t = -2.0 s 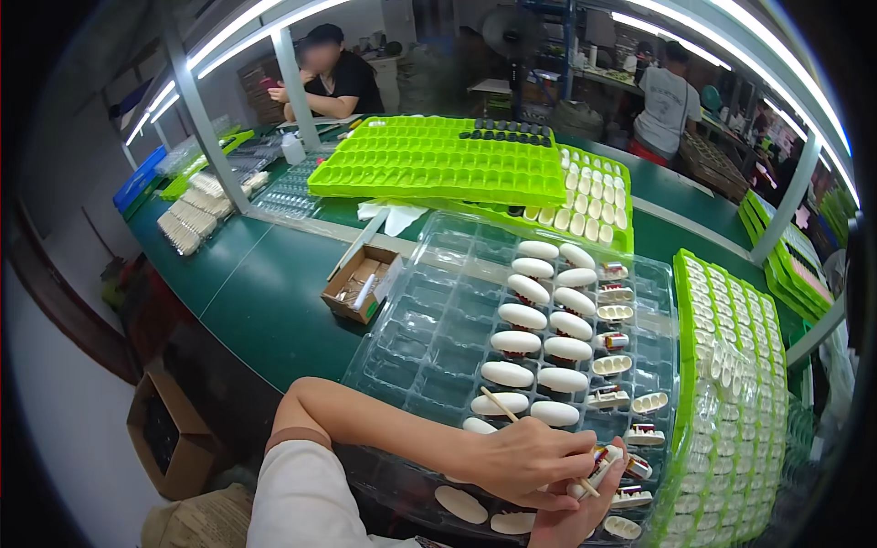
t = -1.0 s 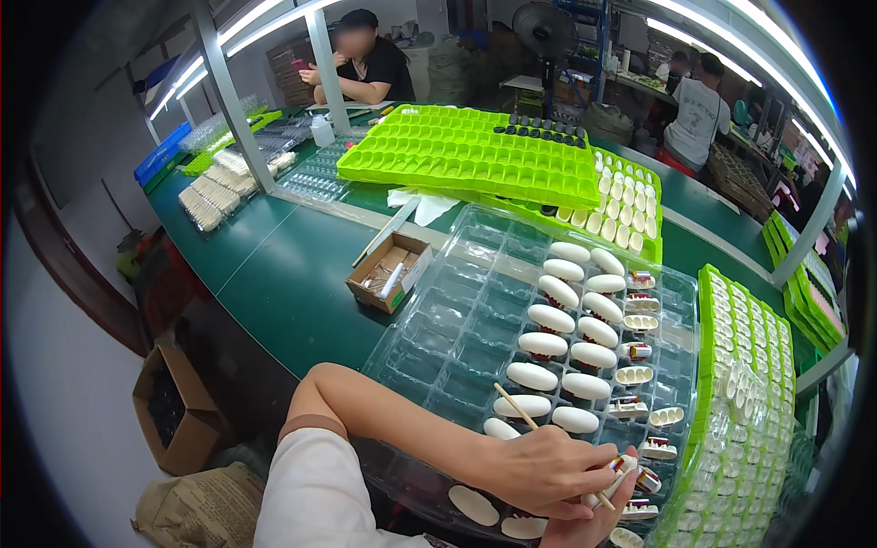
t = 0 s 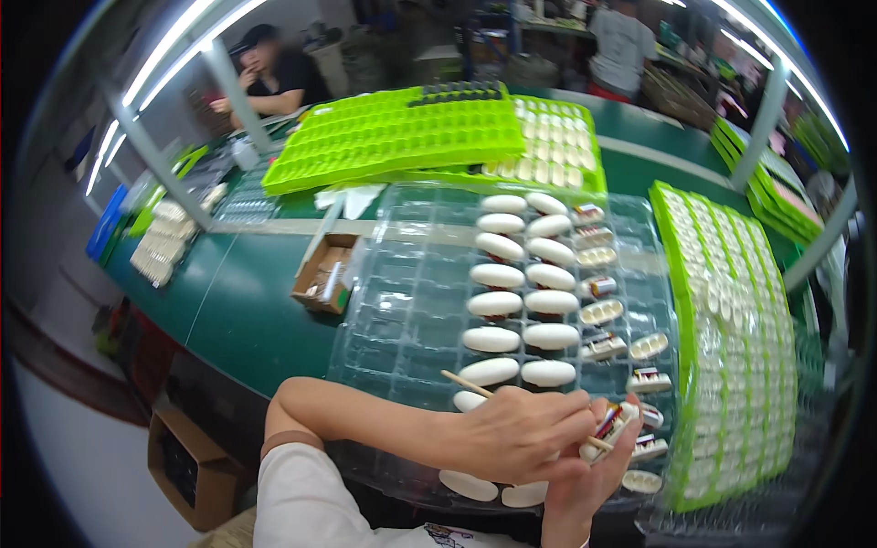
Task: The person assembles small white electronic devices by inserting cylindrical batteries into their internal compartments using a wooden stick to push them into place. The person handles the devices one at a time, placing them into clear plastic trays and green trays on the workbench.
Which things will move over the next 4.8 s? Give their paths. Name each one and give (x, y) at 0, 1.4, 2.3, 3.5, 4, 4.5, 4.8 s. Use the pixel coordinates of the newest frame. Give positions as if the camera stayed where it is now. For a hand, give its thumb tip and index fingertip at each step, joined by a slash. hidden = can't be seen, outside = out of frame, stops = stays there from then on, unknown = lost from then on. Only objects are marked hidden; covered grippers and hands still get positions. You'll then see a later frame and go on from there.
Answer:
wooden stick: (526, 408) (544, 469) (546, 459) (525, 409) (532, 396) (525, 399) (530, 391)
white oval case assembly with battery: (611, 427) (634, 442) (620, 435) (601, 416) (593, 404) stops
left hand: (573, 464)/(582, 427) (544, 476)/(569, 454) (558, 468)/(556, 457) (581, 424)/(581, 396) (567, 424)/(582, 389) (563, 421)/(580, 389) (564, 423)/(574, 386)
right hand: (645, 423)/(629, 397) (664, 453)/(672, 415) (642, 441)/(652, 409) (620, 432)/(634, 387) (583, 425)/(621, 390) (588, 427)/(625, 396) (585, 433)/(625, 398)

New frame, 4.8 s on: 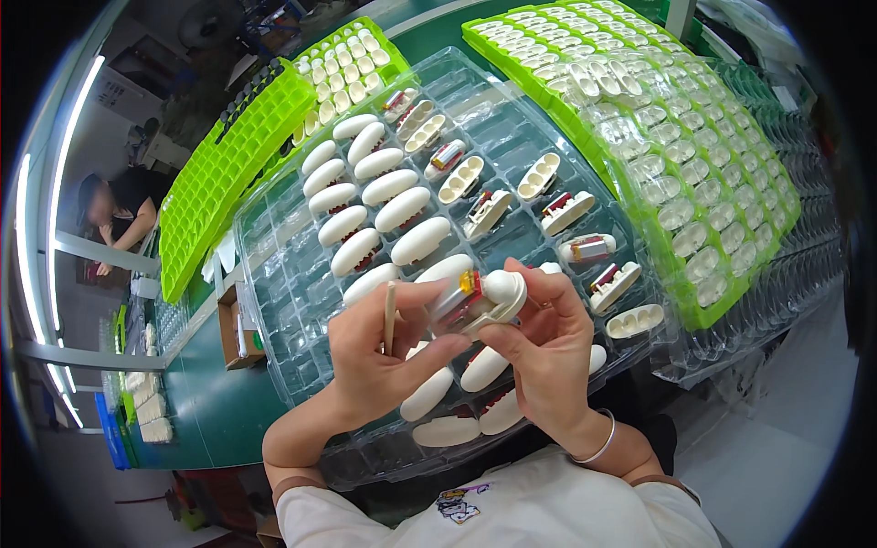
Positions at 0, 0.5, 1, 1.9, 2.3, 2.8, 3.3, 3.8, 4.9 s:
wooden stick: (389, 329) (389, 324) (382, 330) (387, 326) (400, 348) (400, 348) (378, 306) (541, 110) (422, 151)
white oval case assembly with battery: (478, 303) (475, 301) (466, 308) (483, 300) (495, 286) (508, 289) (527, 286) (514, 248) (516, 254)
left hand: (462, 335)/(436, 291) (467, 340)/(439, 289) (459, 344)/(428, 297) (437, 303)/(435, 272) (442, 333)/(414, 344) (450, 344)/(421, 346) (441, 316)/(432, 276) (574, 127)/(569, 123) (454, 169)/(451, 164)
right hand: (486, 335)/(512, 266) (481, 335)/(505, 271) (473, 339)/(500, 281) (493, 327)/(512, 268) (526, 284)/(515, 255) (510, 314)/(542, 268) (521, 314)/(551, 263) (526, 266)/(507, 244) (624, 80)/(632, 59)

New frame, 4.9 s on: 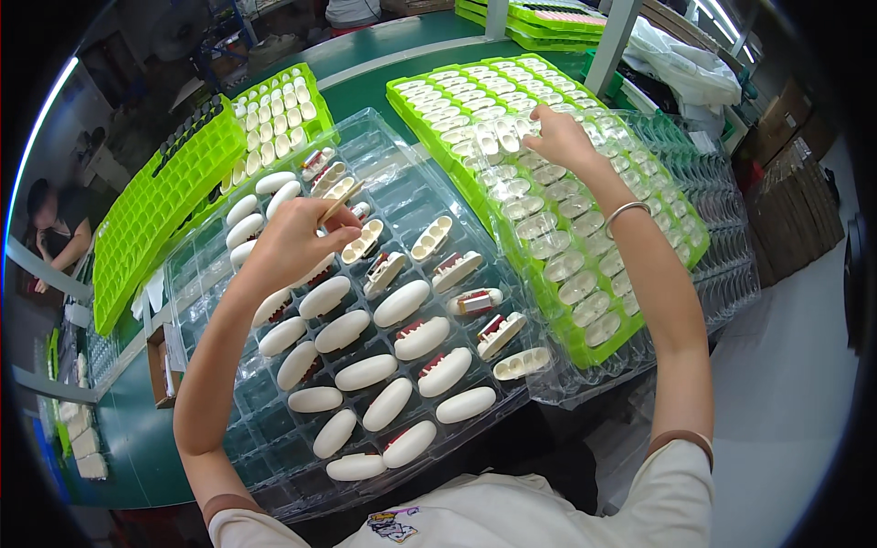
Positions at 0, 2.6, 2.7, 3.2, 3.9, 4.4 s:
wooden stick: (326, 215) (588, 255) (637, 287) (713, 308) (617, 423) (591, 432)
empty clear plastic tray: (623, 240) (646, 242) (685, 266) (695, 337) (680, 402) (667, 350)
left hand: (353, 233)/(351, 227) (657, 248)/(624, 209) (692, 322)/(670, 247) (705, 341)/(709, 316) (633, 426)/(642, 418) (611, 448)/(623, 431)
right hand: (527, 139)/(539, 118) (736, 99)/(726, 86) (793, 139)/(790, 128) (769, 336)/(779, 325) (733, 375)/(712, 366) (703, 359)/(722, 346)

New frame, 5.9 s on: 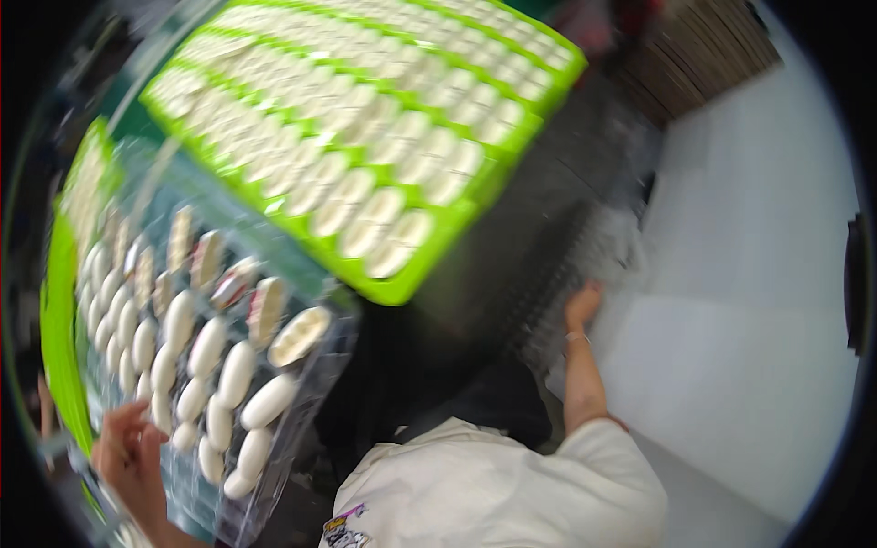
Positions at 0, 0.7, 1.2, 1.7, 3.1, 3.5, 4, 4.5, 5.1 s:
wooden stick: hidden hidden hidden hidden (103, 389) (105, 387) (117, 390) (279, 297) (193, 419)
empty clear plastic tray: (562, 281) (578, 298) (579, 287) (575, 296) (522, 330) stops
white oval case lid: (399, 244) (399, 244) (399, 244) (399, 244) (399, 244) (399, 244) (402, 242) (402, 244) (201, 343)
left hand: (147, 423)/(137, 406) (105, 399)/(116, 391) unknown
right hand: (581, 286)/(591, 277) (581, 204)/(591, 188) (580, 300)/(598, 296) (592, 301)/(606, 297) (436, 247)/(430, 230) (421, 243)/(422, 226) (432, 242)/(428, 228) (431, 239)/(431, 223) (200, 364)/(187, 285)

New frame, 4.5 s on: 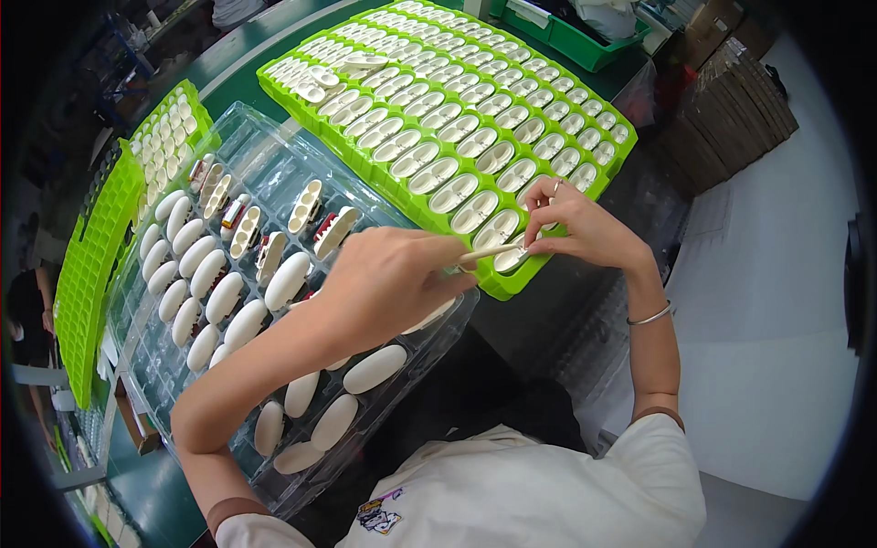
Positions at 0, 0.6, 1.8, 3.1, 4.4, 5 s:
wooden stick: (436, 266) (315, 359) (221, 275) (191, 350) (201, 356) (208, 358)
white oval case lid: (514, 253) (364, 284) (347, 270) (265, 329) (269, 333) (273, 335)
white case insert with battery and red board: (270, 258) (270, 258) (270, 252) (239, 337) (250, 339) (257, 346)
left hand: (459, 282)/(459, 263) (365, 348)/(352, 326) (264, 258)/(253, 248) (229, 355)/(228, 325) (236, 361)/(237, 326) (245, 367)/(246, 332)
right hand: (537, 252)/(537, 241) (374, 295)/(362, 233) (352, 277)/(357, 214) (265, 353)/(259, 278) (263, 360)/(259, 287) (263, 369)/(252, 303)

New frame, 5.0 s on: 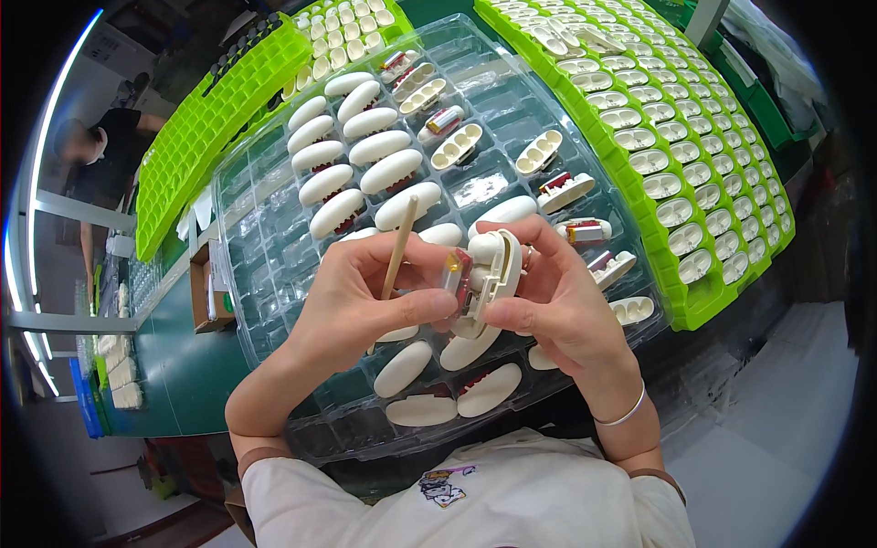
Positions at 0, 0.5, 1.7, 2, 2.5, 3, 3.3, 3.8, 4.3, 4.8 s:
wooden stick: (392, 271) (390, 261) (443, 274) (443, 266) (203, 260) (193, 314) (188, 314) (166, 332) (419, 355) (407, 348)
white oval case lid: (502, 278) (491, 265) (523, 254) (516, 254) (583, 241) (558, 246) (551, 247) (544, 249) (514, 284) (508, 288)
white case insert with battery and red board: (473, 282) (467, 263) (502, 245) (497, 241) (565, 236) (541, 241) (536, 241) (528, 240) (496, 279) (490, 285)
left hand: (452, 302)/(457, 259) (450, 276)/(449, 243) (508, 305)/(464, 254) (509, 311)/(477, 247) (234, 224)/(232, 224) (209, 295)/(207, 293) (207, 295)/(203, 294) (180, 293)/(175, 296) (472, 355)/(514, 345) (454, 342)/(496, 333)
right hand: (489, 316)/(483, 229) (473, 293)/(486, 222) (555, 253)/(519, 191) (559, 243)/(514, 196) (615, 216)/(566, 189) (586, 217)/(538, 198) (583, 217)/(534, 202) (575, 218)/(523, 205) (539, 245)/(482, 247) (531, 248)/(474, 249)

